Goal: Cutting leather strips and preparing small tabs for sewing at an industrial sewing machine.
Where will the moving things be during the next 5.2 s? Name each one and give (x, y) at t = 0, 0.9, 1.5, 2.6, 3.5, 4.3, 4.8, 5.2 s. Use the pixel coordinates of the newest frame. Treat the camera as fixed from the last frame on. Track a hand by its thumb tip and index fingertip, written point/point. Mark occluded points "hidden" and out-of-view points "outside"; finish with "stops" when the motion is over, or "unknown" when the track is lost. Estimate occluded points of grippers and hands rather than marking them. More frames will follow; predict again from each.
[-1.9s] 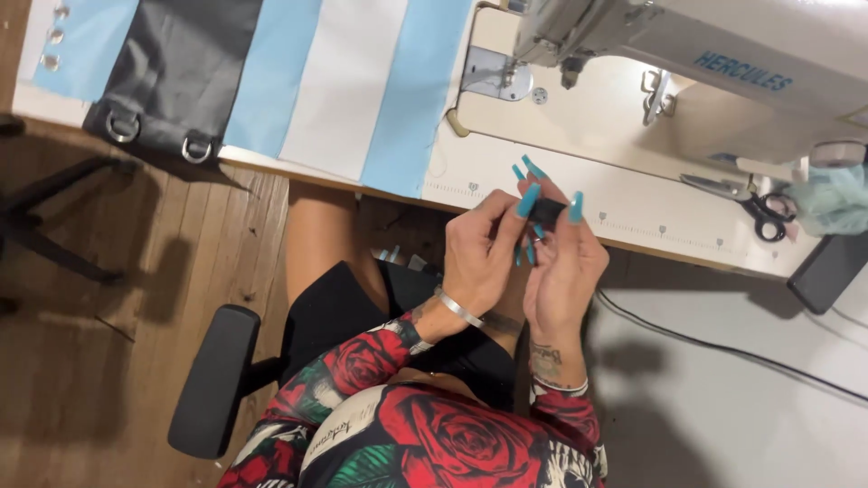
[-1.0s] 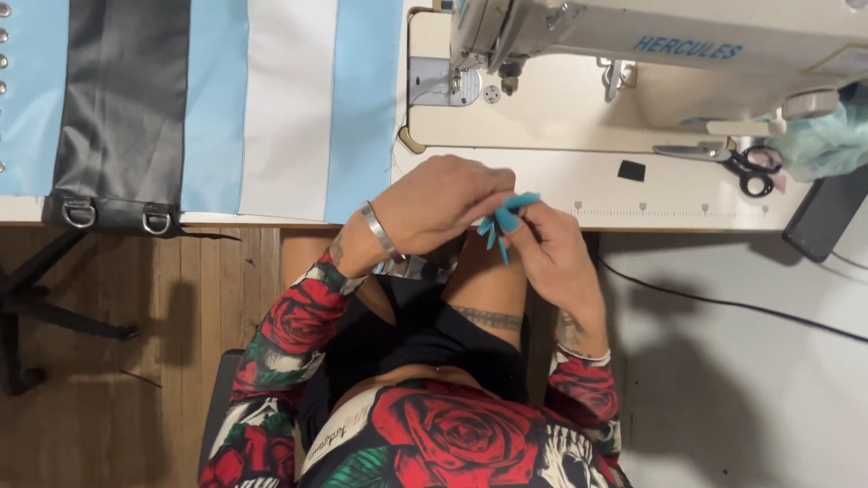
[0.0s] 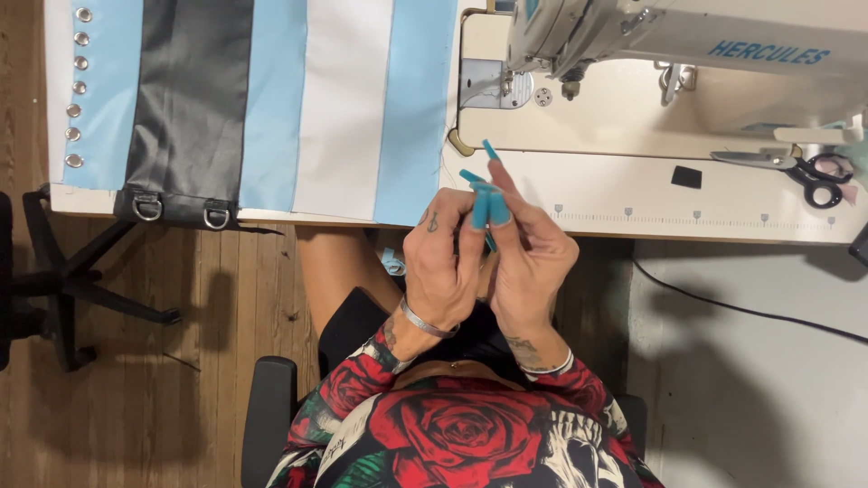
small folded black leather tab: (517, 206) (497, 207) (509, 206) (537, 148) (498, 138) (503, 130) (502, 123) (498, 95)
left hand: (480, 209)/(486, 213) (485, 187)/(499, 197) (497, 196)/(508, 193) (462, 145)/(492, 120) (465, 167)/(491, 129) (459, 152)/(500, 121) (460, 147)/(491, 126) (445, 116)/(483, 98)
right hand: (492, 209)/(492, 192) (556, 232)/(532, 200) (532, 204)/(509, 211) (555, 143)/(553, 153) (509, 124)/(519, 141) (529, 171)/(516, 152) (530, 163)/(515, 146) (530, 136)/(514, 119)

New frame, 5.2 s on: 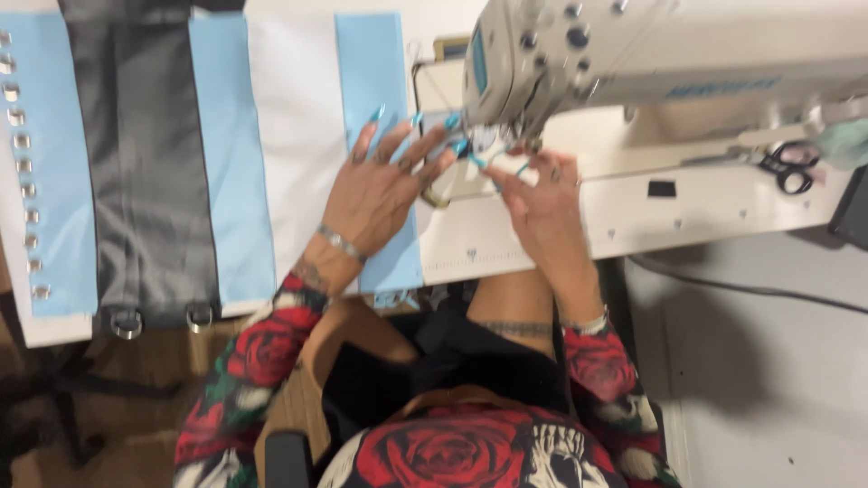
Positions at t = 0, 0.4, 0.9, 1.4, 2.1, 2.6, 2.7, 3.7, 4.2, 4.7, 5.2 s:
left hand: (414, 174)/(449, 152) (415, 178)/(453, 153) (413, 174)/(452, 149) (407, 177)/(447, 149) (408, 179)/(444, 152) (413, 180)/(442, 154) (413, 179)/(442, 153) (421, 182)/(442, 157) (424, 184)/(449, 151) (426, 189)/(452, 157) (427, 190)/(452, 160)
right hand: (503, 183)/(484, 170) (504, 181)/(485, 167) (508, 178)/(487, 166) (502, 176)/(480, 165) (499, 176)/(477, 167) (502, 173)/(482, 165) (503, 173)/(483, 166) (511, 164)/(486, 161) (510, 160)/(489, 160) (512, 164)/(490, 164) (517, 166)/(500, 161)

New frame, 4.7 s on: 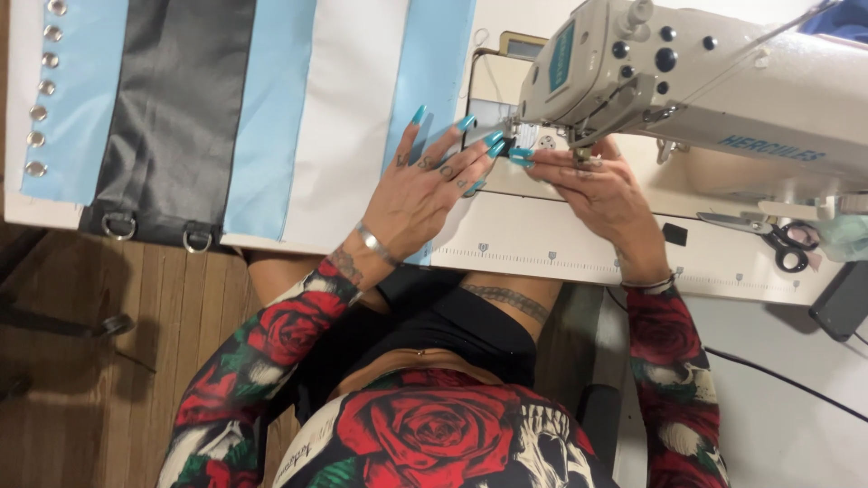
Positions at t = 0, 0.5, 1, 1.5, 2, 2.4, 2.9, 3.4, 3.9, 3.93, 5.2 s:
small folded black leather tab: (506, 148) (506, 152) (506, 152) (502, 147) (502, 140) (504, 138) (503, 139) (502, 140) (516, 135) (515, 136) (498, 178)
left hand: (456, 179)/(489, 155) (457, 180)/(489, 159) (458, 180)/(489, 159) (459, 177)/(487, 153) (461, 173)/(489, 147) (459, 170)/(489, 144) (459, 169)/(490, 144) (459, 169)/(489, 145) (467, 177)/(510, 150) (466, 177)/(510, 149) (441, 197)/(490, 173)
right hand: (546, 177)/(526, 172) (549, 181)/(534, 172) (544, 185)/(525, 178) (548, 175)/(527, 169) (550, 170)/(527, 158) (551, 176)/(531, 169) (552, 175)/(532, 168) (549, 174)/(531, 170) (592, 225)/(592, 208) (593, 225)/(595, 210) (739, 263)/(775, 256)

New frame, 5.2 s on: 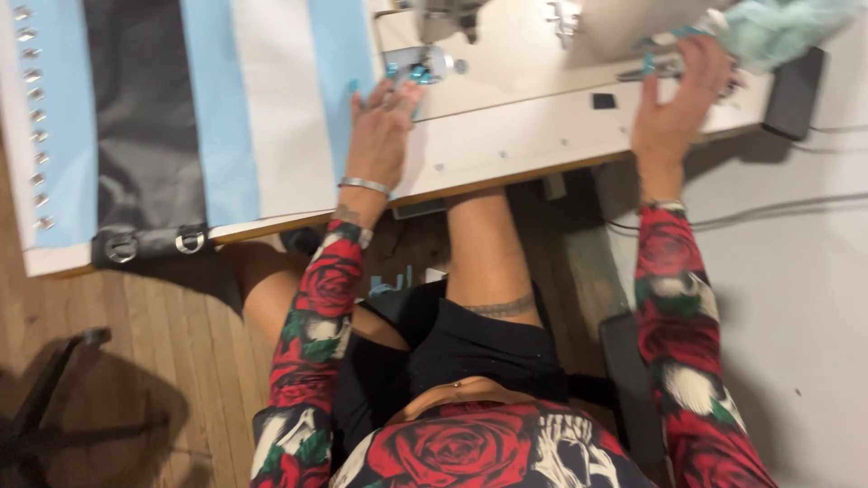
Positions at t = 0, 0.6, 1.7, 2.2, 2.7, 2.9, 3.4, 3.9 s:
small folded black leather tab: (419, 70) (421, 56) (412, 54) (420, 61) (419, 58) (419, 56) (418, 39) (423, 41)
left hand: (389, 125)/(421, 88) (415, 103)/(415, 67) (408, 95)/(413, 60) (408, 101)/(416, 67) (410, 101)/(415, 68) (411, 96)/(409, 60) (339, 48)/outside (422, 84)/(414, 47)
right hand: (654, 68)/(676, 43) (645, 42)/(662, 25) (644, 54)/(657, 34) (650, 70)/(640, 82) (648, 55)/(669, 30) (645, 54)/(668, 29) (646, 44)/(672, 14) (639, 45)/(668, 13)

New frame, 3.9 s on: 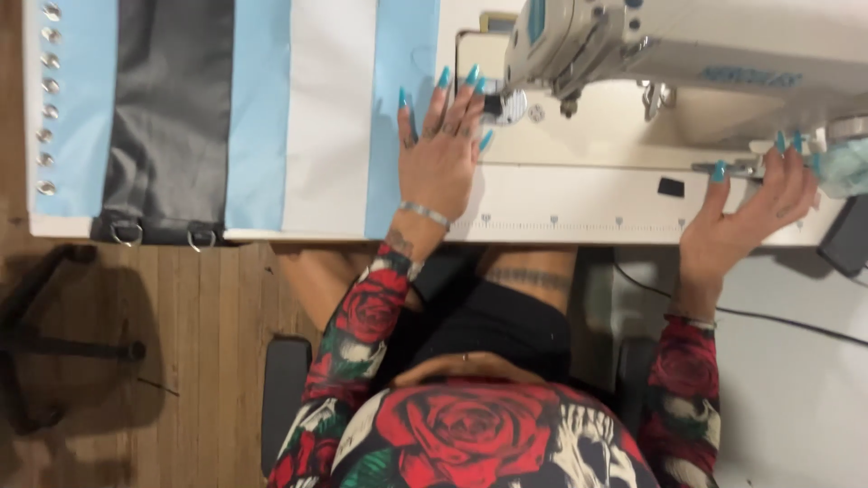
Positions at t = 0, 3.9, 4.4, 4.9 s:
small folded black leather tab: (492, 104) (517, 220) (494, 238) (514, 231)
left hand: (477, 143)/(479, 102) (524, 257)/(509, 212) (485, 231)/(491, 261) (462, 211)/(465, 250)

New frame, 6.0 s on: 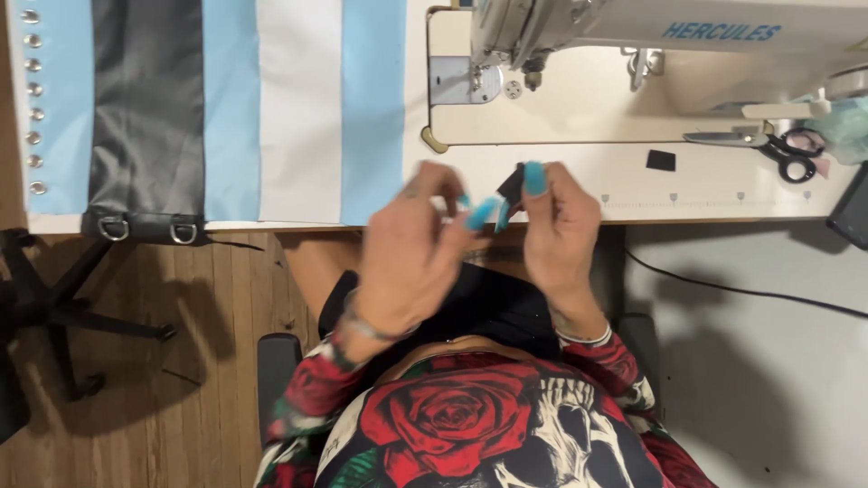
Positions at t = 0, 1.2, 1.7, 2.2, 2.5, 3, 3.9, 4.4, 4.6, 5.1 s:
small folded black leather tab: (513, 186) (430, 178) (498, 212) (547, 166) (577, 137) stops
left hand: (473, 200)/(459, 198) (395, 170)/(397, 217) (477, 218)/(467, 257) (446, 228)/(448, 269) (220, 225)/(183, 198) (455, 78)/(449, 73) (400, 46)/(417, 62) outside/(354, 20) (292, 1)/(334, 21) (450, 67)/(465, 82)
right hand: (543, 173)/(521, 202) (777, 209)/(778, 225) (731, 242)/(723, 273) (575, 158)/(578, 190) (605, 161)/(616, 140) (488, 238)/(486, 220) (528, 206)/(532, 204) (484, 174)/(479, 171) (479, 165)/(474, 162) (488, 163)/(478, 164)

